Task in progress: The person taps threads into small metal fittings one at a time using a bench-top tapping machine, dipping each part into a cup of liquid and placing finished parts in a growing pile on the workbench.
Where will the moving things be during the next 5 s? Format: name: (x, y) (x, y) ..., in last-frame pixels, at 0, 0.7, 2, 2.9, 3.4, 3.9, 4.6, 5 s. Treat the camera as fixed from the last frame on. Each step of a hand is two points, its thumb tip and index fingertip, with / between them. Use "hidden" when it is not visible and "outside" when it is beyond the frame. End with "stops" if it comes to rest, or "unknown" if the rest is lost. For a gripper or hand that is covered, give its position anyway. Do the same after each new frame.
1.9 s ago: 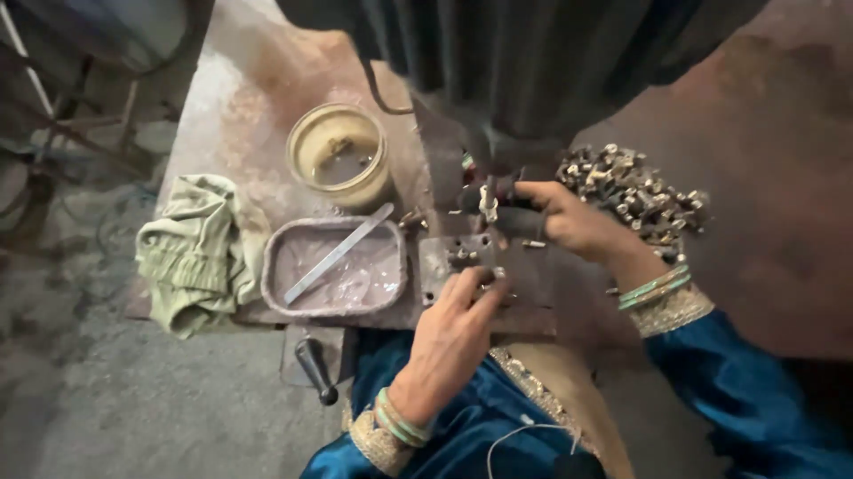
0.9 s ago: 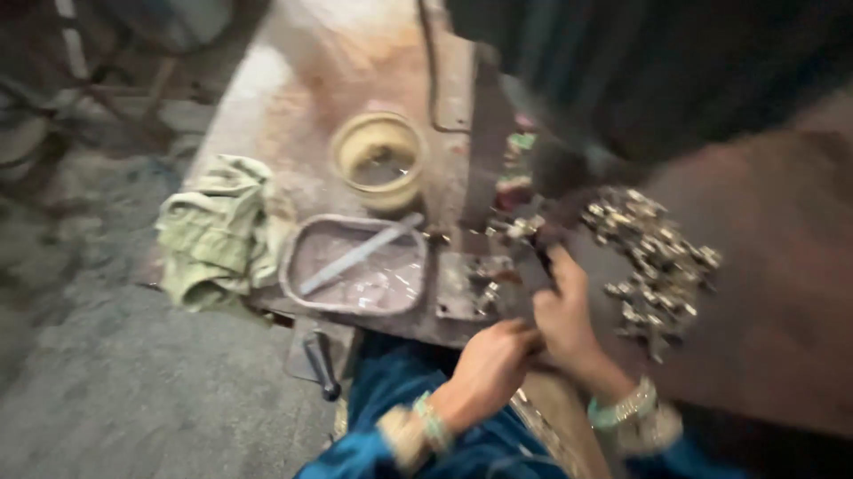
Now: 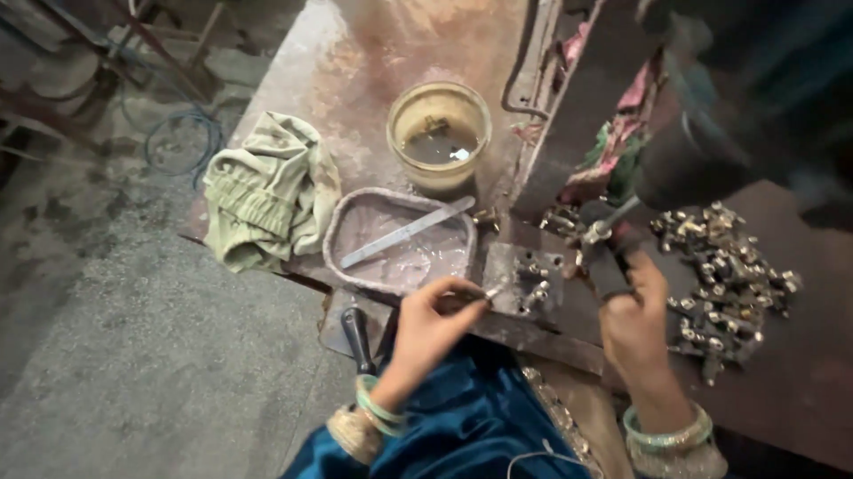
black-handled holding tool: (606, 263) (609, 260) (583, 269) (561, 293) (591, 280) (586, 252) (612, 245) (616, 255)
small metal fitting: (596, 233) (598, 230) (565, 249) hidden hidden hidden hidden hidden
small metal fitting: (533, 271) (535, 270) hidden (521, 278) (576, 243) (545, 236) (563, 235) (574, 232)
small metal fitting: hidden hidden hidden hidden hidden hidden (633, 351) (627, 324)
left hand: (482, 308)/(481, 295) (522, 293)/(530, 265) (554, 283)/(582, 250) (510, 307)/(506, 289) (581, 273)/(578, 244) (638, 332)/(648, 314) (603, 365)/(614, 322) (566, 344)/(611, 321)
right hand: (595, 279)/(594, 233) (604, 272)/(592, 231) (591, 295)/(594, 259) (578, 342)/(554, 296) (581, 291)/(577, 246) (592, 277)/(606, 242) (594, 266)/(570, 243) (602, 268)/(577, 232)

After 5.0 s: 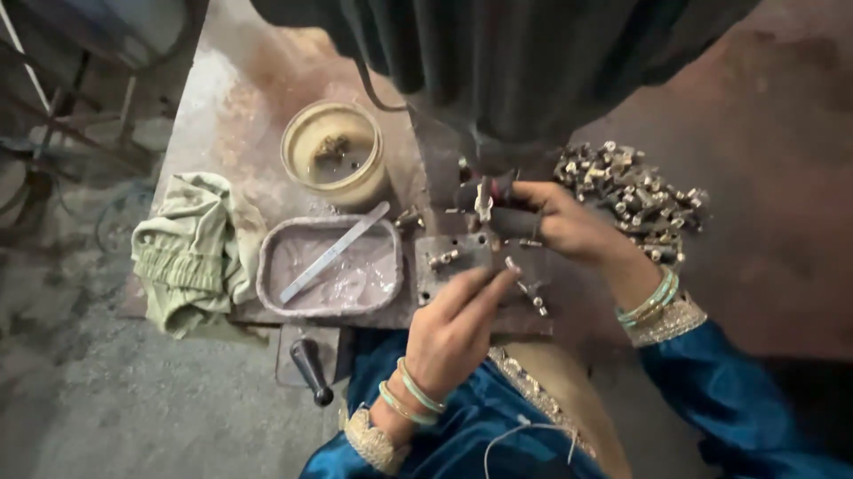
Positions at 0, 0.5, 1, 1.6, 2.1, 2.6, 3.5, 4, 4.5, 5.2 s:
black-handled holding tool: (510, 213) (509, 223) (512, 214) (513, 231) (511, 236) (508, 226) (492, 234) (505, 238) (510, 262) (508, 255)
small metal fitting: (482, 204) (480, 209) (483, 202) (491, 207) (495, 214) (492, 201) (477, 206) (486, 212) (482, 250) hidden
small metal fitting: (444, 258) (444, 258) (444, 258) (444, 258) (444, 258) (444, 258) (430, 266) (428, 237) (445, 260) (490, 231)
small metal fitting: (513, 270) (482, 293) (475, 275) (428, 269) stops
small metal pin: hidden hidden hidden hidden (386, 271) (450, 287) hidden hidden hidden hidden
left hand: (485, 305)/(512, 272) (485, 322)/(497, 288) (463, 296)/(463, 278) (433, 332)/(450, 306) (376, 277)/(380, 268) (448, 311)/(442, 296) (431, 280)/(419, 255) (424, 264)/(402, 222) (443, 280)/(443, 255) (470, 251)/(458, 220)
right hand: (500, 228)/(473, 203) (497, 224)/(475, 205) (504, 231)/(472, 204) (521, 251)/(505, 220) (508, 251)/(493, 222) (517, 246)/(512, 206) (492, 242)/(487, 210) (492, 239)/(482, 214) (516, 299)/(492, 268) (503, 274)/(489, 232)

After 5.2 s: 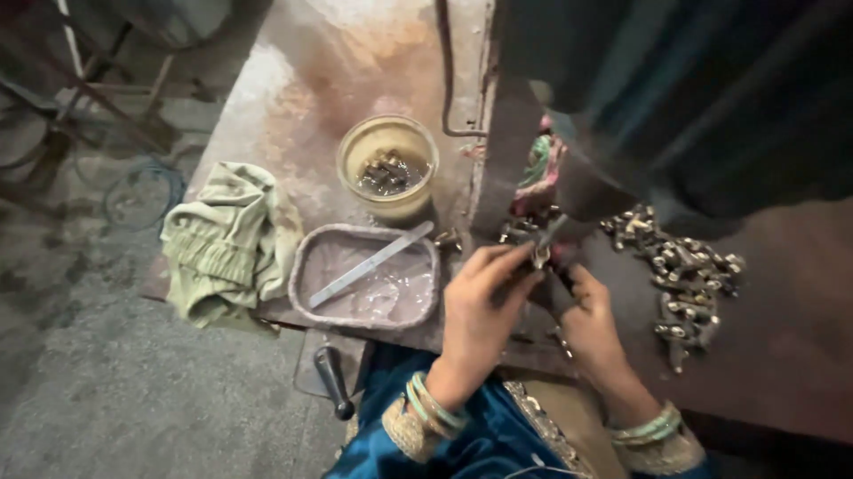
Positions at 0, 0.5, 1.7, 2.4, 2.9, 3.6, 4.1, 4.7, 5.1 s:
black-handled holding tool: (557, 282) (559, 222) (565, 246) (559, 260) (553, 260) (556, 254) (554, 264) stops
small metal fitting: (540, 254) (532, 224) (534, 230) (547, 232) (540, 233) (541, 225) (539, 238) (536, 239) (533, 219)
small metal fitting: (514, 296) (514, 296) (514, 296) (514, 296) (514, 296) (474, 286) (464, 302) (478, 302) (485, 303)
small metal fitting: (564, 343) hidden (530, 278) (478, 270) stops
small metal pin: hidden hidden hidden (421, 278) (467, 304) hidden hidden hidden hidden
left hand: (535, 276)/(529, 244) (555, 348)/(575, 324) (550, 320)/(555, 293) (414, 294)/(415, 284) (457, 321)/(456, 307) (478, 298)/(482, 268) (467, 304)/(466, 280) (488, 284)/(518, 252) (499, 253)/(489, 230)
right hand: (549, 300)/(540, 256) (552, 250)/(523, 222) (551, 259)/(531, 228) (565, 286)/(563, 258) (552, 266)/(548, 226) (551, 265)/(549, 234) (548, 267)/(533, 235) (558, 277)/(551, 243) (548, 266)/(547, 230)

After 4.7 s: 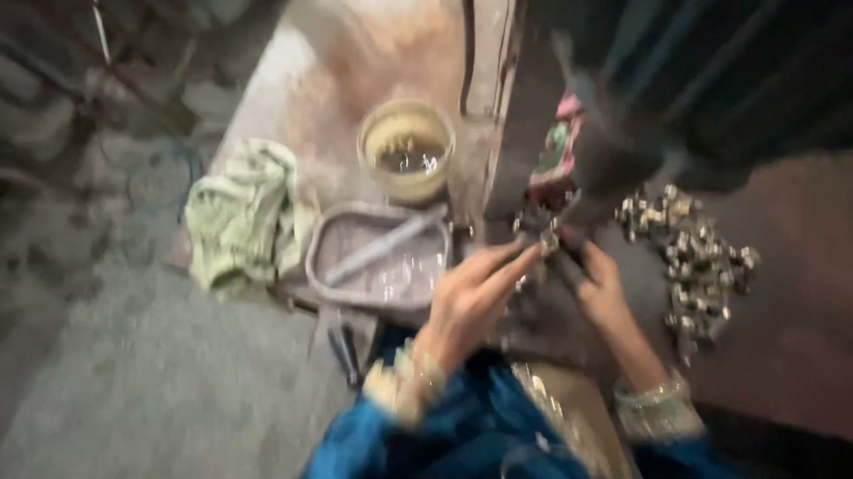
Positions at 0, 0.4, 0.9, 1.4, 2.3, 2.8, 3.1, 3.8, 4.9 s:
black-handled holding tool: (568, 263) (572, 265) (538, 313) (550, 273) (572, 235) (563, 247) (577, 244) (573, 245) (567, 274)
small metal fitting: (548, 241) (550, 211) hidden hidden hidden hidden hidden hidden hidden
small metal fitting: (495, 296) (503, 298) (515, 302) (523, 264) (529, 230) (521, 245) (541, 227) (540, 224) (559, 245)
small metal fitting: hidden hidden hidden hidden hidden (562, 390) (538, 297) (501, 300) (501, 300)
left hand: (501, 281)/(532, 249) (516, 245)/(509, 219) (505, 312)/(506, 290) (513, 278)/(512, 249) (683, 264)/(709, 247) (559, 357)/(563, 347) (531, 336)/(559, 308) (589, 298)/(588, 296) (442, 316)/(442, 304)
right hand: (569, 280)/(562, 247) (559, 268)/(559, 233) (564, 337)/(539, 297) (556, 310)/(544, 260) (568, 276)/(556, 226) (566, 255)/(540, 223) (573, 252)/(545, 219) (572, 255)/(553, 219) (570, 288)/(565, 275)

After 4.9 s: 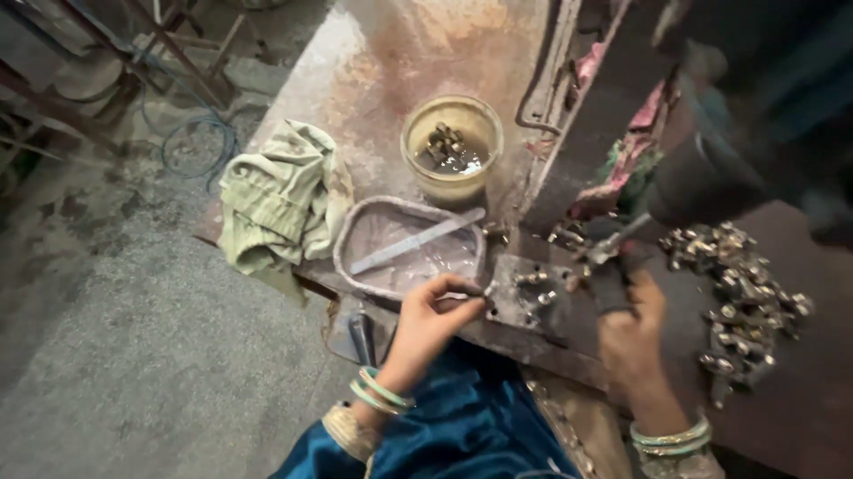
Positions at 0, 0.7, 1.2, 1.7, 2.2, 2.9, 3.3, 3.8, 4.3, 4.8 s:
black-handled holding tool: (609, 282) (607, 266) (603, 276) (611, 277) (593, 302) (601, 277) (565, 300) (605, 284) (611, 257) (628, 251)
small metal fitting: (601, 251) (601, 233) (596, 245) (601, 246) (570, 285) (579, 258) (472, 185) hidden hidden hidden
small metal fitting: (533, 279) (533, 279) (507, 277) (511, 298) hidden hidden hidden (595, 251) (566, 246) (570, 237)
small metal pin: (486, 291) (513, 281) hidden hidden hidden hidden hidden hidden hidden hidden
left hand: (478, 306)/(479, 294) (519, 302)/(516, 290) (520, 294)/(516, 264) (517, 313)/(513, 283) (515, 287)/(548, 260) (520, 268)/(537, 245) (479, 237)/(465, 205) (596, 269)/(588, 234) (657, 396)/(680, 387) (636, 401)/(659, 376)
right hand: (611, 296)/(606, 283) (606, 274)/(621, 244) (595, 275)/(588, 244) (600, 280)/(592, 250) (597, 328)/(591, 284) (605, 308)/(609, 268) (579, 344)/(555, 306) (602, 282)/(602, 251) (617, 273)/(623, 243) (611, 255)/(599, 239)

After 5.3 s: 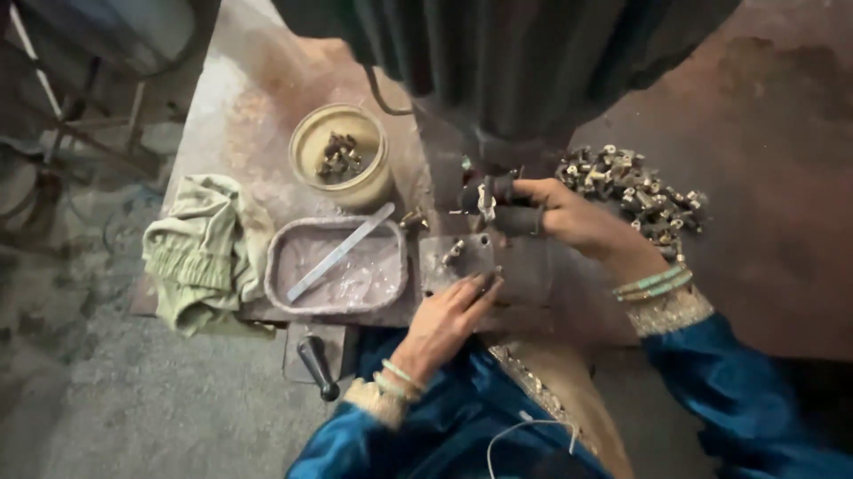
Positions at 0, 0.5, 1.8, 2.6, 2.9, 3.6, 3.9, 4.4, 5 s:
black-handled holding tool: (516, 209) (506, 227) (504, 245) (499, 243) (496, 250) (499, 243) (521, 256) (497, 289) (500, 255)
small metal fitting: (486, 201) (475, 218) (488, 220) (482, 219) (481, 223) (484, 217) (488, 227) hidden hidden
small metal fitting: (453, 251) (453, 251) (453, 251) (453, 251) (440, 267) (431, 283) (438, 283) (448, 284) (484, 228)
small metal fitting: (490, 278) (486, 290) (445, 285) (445, 285) (445, 285) (445, 285) (445, 285) (445, 285) hidden
small metal pin: hidden hidden (386, 281) (448, 302) hidden hidden hidden hidden hidden
left hand: (483, 324)/(501, 290) (485, 328)/(504, 290) (378, 290)/(378, 280) (451, 317)/(441, 310) (435, 290)/(428, 275) (432, 295)/(419, 270) (451, 264)/(469, 222) (424, 282)/(427, 264) (468, 247)/(461, 221)
right hand: (502, 232)/(482, 210) (496, 235)/(475, 216) (496, 245)/(486, 221) (496, 252)/(482, 219) (489, 241)/(476, 215) (493, 239)/(477, 225) (522, 261)/(512, 227) (528, 310)/(500, 280) (496, 264)/(485, 235)

